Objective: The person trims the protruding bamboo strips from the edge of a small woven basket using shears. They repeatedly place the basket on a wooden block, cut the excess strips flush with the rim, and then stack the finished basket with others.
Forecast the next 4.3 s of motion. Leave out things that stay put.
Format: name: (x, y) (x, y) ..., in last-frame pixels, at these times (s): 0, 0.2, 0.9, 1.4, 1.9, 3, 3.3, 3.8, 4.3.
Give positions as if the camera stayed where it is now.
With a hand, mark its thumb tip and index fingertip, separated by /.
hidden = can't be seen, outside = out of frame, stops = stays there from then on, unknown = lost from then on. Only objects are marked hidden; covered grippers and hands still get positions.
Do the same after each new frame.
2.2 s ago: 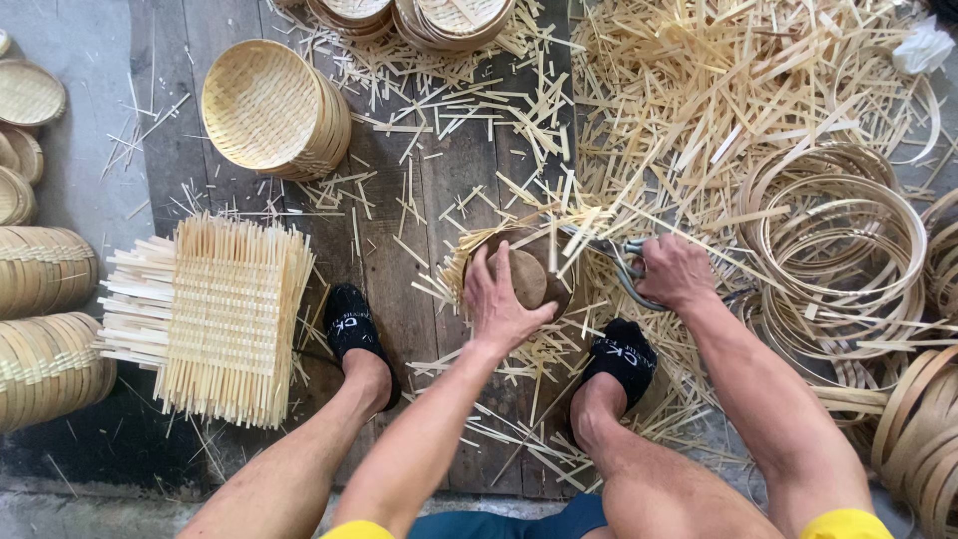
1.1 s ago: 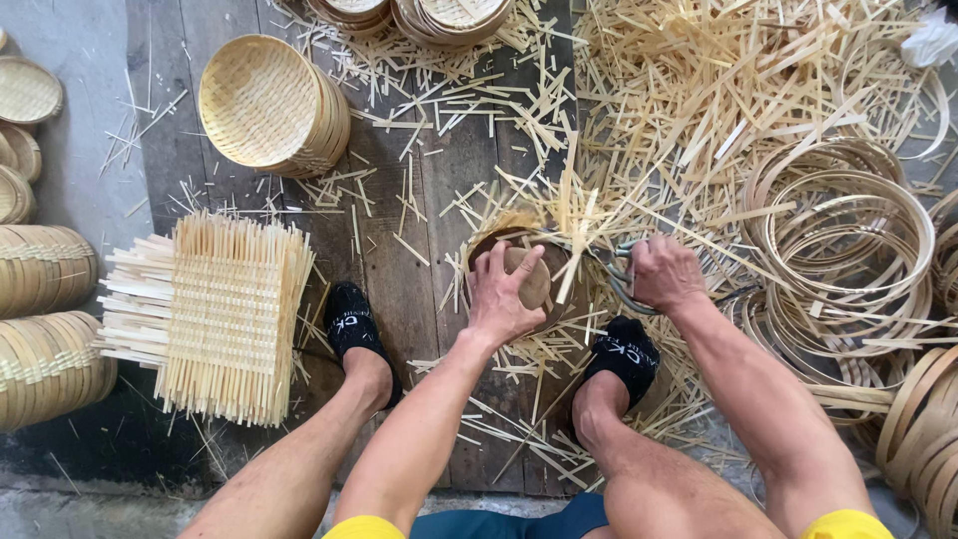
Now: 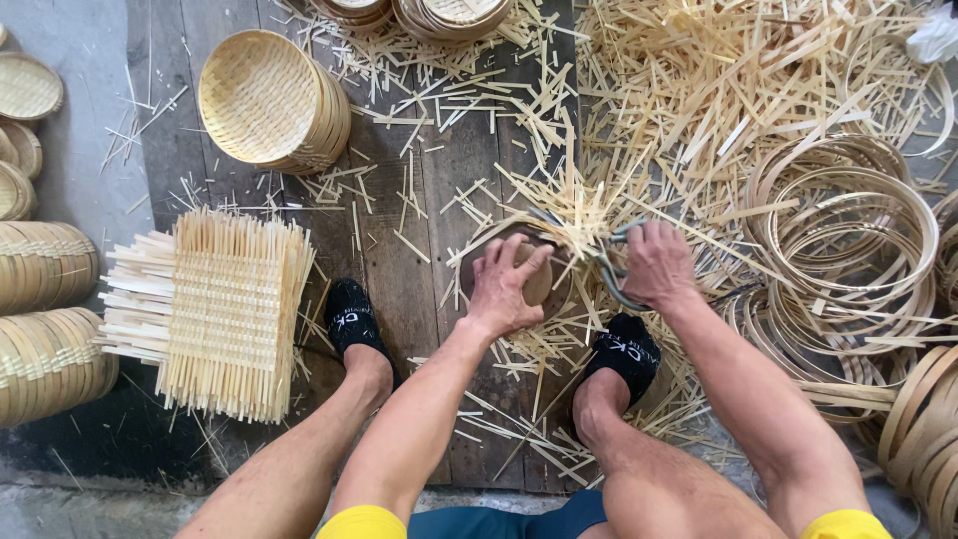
metal shears: (602, 252) (610, 263) (595, 249) (654, 231) (661, 223) stops
small round woven basket: (509, 231) (508, 229) (511, 230) (526, 229) (547, 240) (531, 271) (533, 271) (556, 250) (571, 238)
round wooden block: (521, 275) (523, 277) (524, 275) (522, 280) (535, 292) (532, 270) (533, 272) (557, 270) (571, 261)
left hand: (538, 317)/(550, 252) (529, 322)/(558, 261) (532, 320)/(554, 261) (533, 270)/(505, 216) (544, 239)/(534, 231) (499, 300)/(505, 301) (511, 303)/(514, 309) (535, 278)/(527, 255) (549, 254)/(545, 228)
right hand: (620, 255)/(645, 241) (621, 251)/(640, 249) (614, 260)/(641, 246) (633, 248)/(699, 232) (575, 268)/(581, 270) (582, 298)/(580, 296) (574, 296)/(577, 302) (550, 293)/(588, 251) (555, 274)/(577, 251)

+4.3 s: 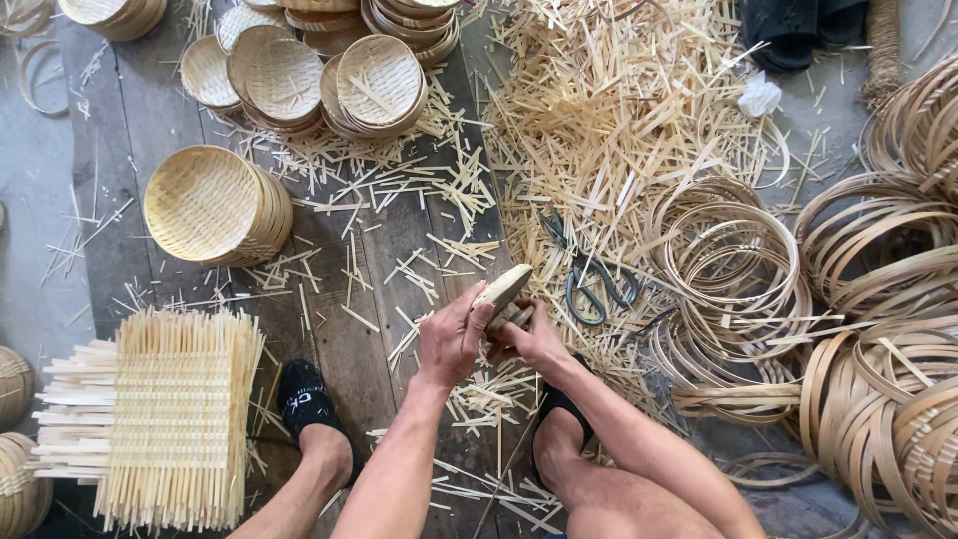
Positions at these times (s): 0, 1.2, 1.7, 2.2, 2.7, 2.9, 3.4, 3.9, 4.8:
small round woven basket: (503, 290) (456, 311) (448, 304) (291, 202) (209, 198) (207, 200) (192, 202) stops
round wooden block: (510, 311) (486, 323) stops
woven bamboo mat: (171, 419) (171, 419) (171, 419) (171, 419) (171, 419) (171, 419) (165, 410) (68, 365) (241, 288)
left hand: (485, 307)/(480, 285) (408, 273)/(418, 274) (491, 357)/(495, 335) (310, 271)/(323, 248) (258, 244)/(265, 232) (257, 245)/(263, 231) (274, 378)/(185, 353) (98, 400)/(76, 381) (346, 359)/(340, 330)
right hand: (498, 326)/(519, 303) (530, 347)/(532, 340) (545, 344)/(536, 344) (558, 344)/(552, 342) (568, 350)/(561, 347) (569, 349)/(562, 346) (556, 341)/(550, 340) (552, 334)/(546, 335) (581, 300)/(553, 307)

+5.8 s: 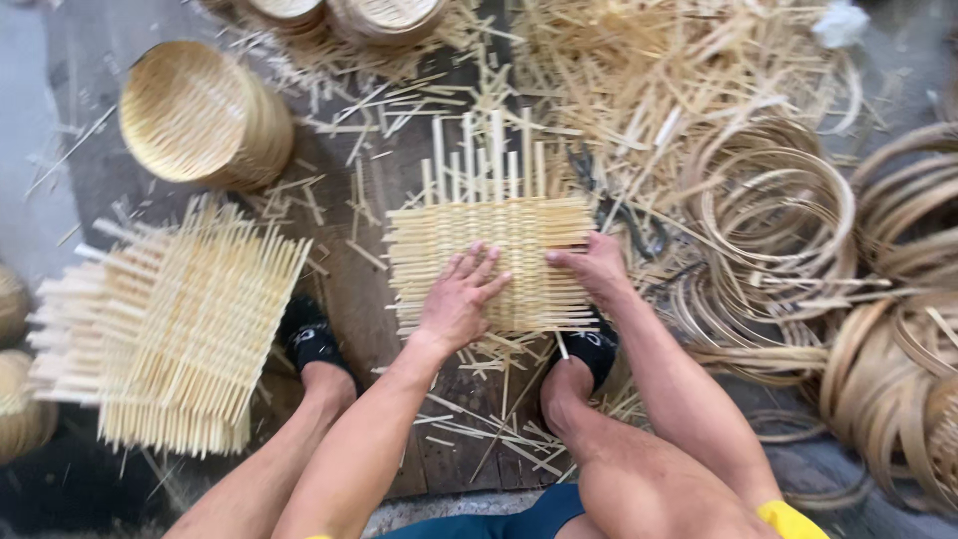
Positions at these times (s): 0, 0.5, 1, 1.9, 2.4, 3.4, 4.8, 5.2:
thin bamboo ring: hidden hidden (780, 226) (588, 384) (524, 280) (500, 272) (502, 255) (495, 254)
left hand: (487, 322)/(510, 273) (480, 329)/(501, 273) (509, 313)/(514, 246) (513, 209)/(518, 305) (449, 205)/(476, 226) (428, 196)/(420, 232) (439, 241)/(436, 238) (440, 250)/(433, 244)
right hand: (546, 255)/(551, 237) (593, 247)/(609, 226) (803, 238)/(805, 232) (548, 298)/(538, 292) (558, 202)/(560, 185) (585, 198)/(578, 241) (556, 238)/(562, 231) (550, 246)/(559, 234)

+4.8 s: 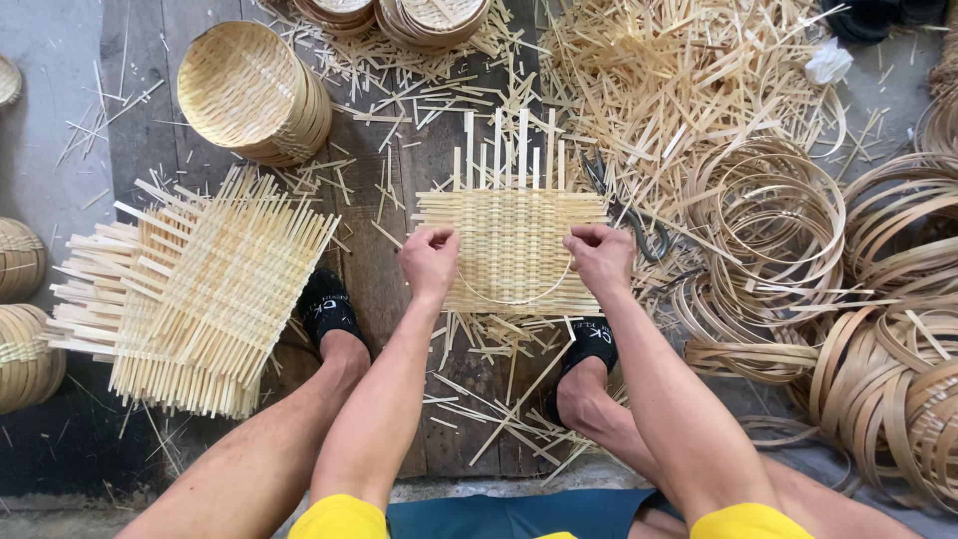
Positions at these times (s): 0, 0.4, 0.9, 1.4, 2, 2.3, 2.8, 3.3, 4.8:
left hand: (455, 233)/(452, 230) (454, 244)/(447, 237) (451, 246)/(444, 238) (454, 245)/(448, 237) (477, 216)/(474, 211) (510, 218)/(510, 212) (505, 210)/(503, 212) (502, 205)/(499, 210) (469, 210)/(452, 197)
right hand: (566, 238)/(571, 233) (559, 246)/(567, 237) (559, 244)/(564, 236) (560, 245)/(567, 236) (503, 306)/(504, 222) (490, 306)/(482, 246) (520, 213)/(521, 203) (535, 198)/(534, 203) (505, 165)/(511, 181)

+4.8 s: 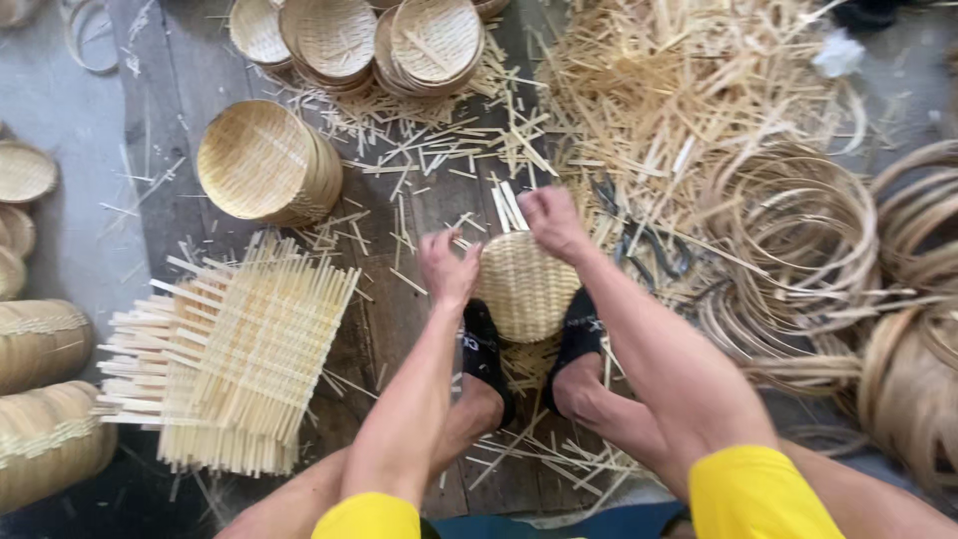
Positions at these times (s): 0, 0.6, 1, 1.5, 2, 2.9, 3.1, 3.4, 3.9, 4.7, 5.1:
metal shears: (633, 235) (633, 235) (629, 241) (640, 311) (617, 295) (596, 272) (592, 270) (600, 273) (594, 272) (601, 275) (584, 271)
round wooden block: hidden (515, 267) (515, 273) (512, 268) (526, 283) (518, 293) (522, 293) (523, 298) stops
woven bamboo mat: (527, 281) (526, 279) (515, 237) (511, 232) (519, 244) (497, 249) (503, 249) (501, 257) stops
left hand: (484, 243)/(466, 232) (497, 317)/(519, 309) (550, 292)/(489, 248) (543, 280)/(489, 234) (560, 294)/(505, 252) (548, 321)/(501, 257) (554, 320)/(510, 254) (540, 331)/(529, 258) (530, 337)/(540, 273) (536, 335)/(523, 272) (525, 343)/(533, 278)
right hand: (514, 198)/(522, 211) (648, 283)/(655, 281) (630, 287)/(650, 257) (628, 332)/(654, 327) (619, 303)/(645, 303) (625, 276)/(637, 268) (602, 286)/(633, 265) (628, 273)/(638, 267) (608, 278)/(626, 265) (620, 277)/(629, 275) (610, 270)/(617, 266)

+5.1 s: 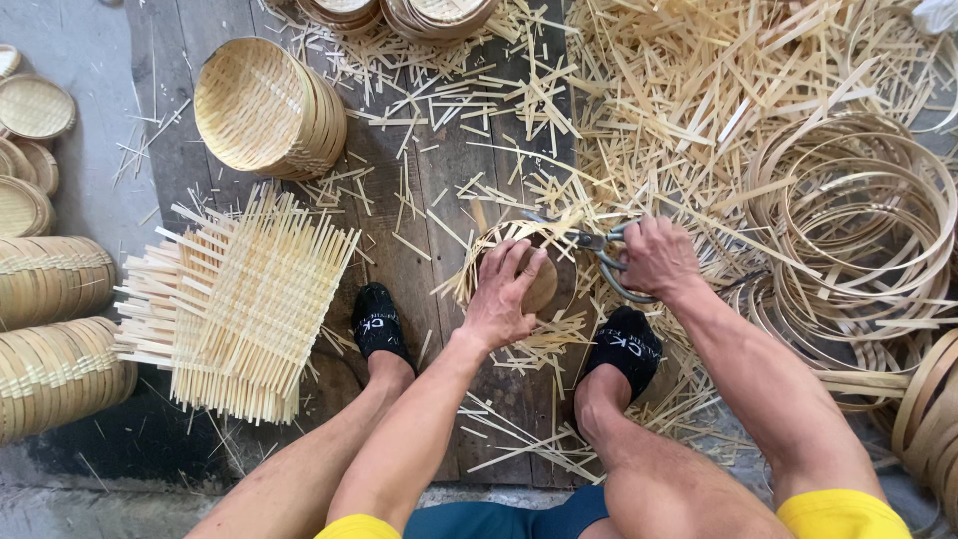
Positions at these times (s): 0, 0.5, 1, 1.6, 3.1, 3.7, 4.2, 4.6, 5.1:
metal shears: (602, 247) (607, 252) (610, 270) (626, 261) (611, 251) (672, 224) (704, 242) (711, 138) (658, 217)
woven bamboo mat: (512, 234) (509, 236) (508, 238) (513, 235) (518, 230) (524, 230) (532, 233) stops
left hand: (531, 317)/(545, 251) (555, 294)/(516, 238) (558, 293)/(510, 240) (551, 312)/(516, 249) (538, 316)/(537, 249) (528, 321)/(543, 261) (527, 321)/(539, 260) (530, 317)/(537, 258) (526, 244)/(517, 230)
right hand: (633, 246)/(641, 242) (622, 255)/(645, 248) (614, 286)/(647, 281) (641, 256)/(657, 252) (624, 264)/(654, 238) (656, 244)/(688, 250) (693, 267)/(729, 258) (691, 157)/(735, 177) (604, 268)/(614, 249)

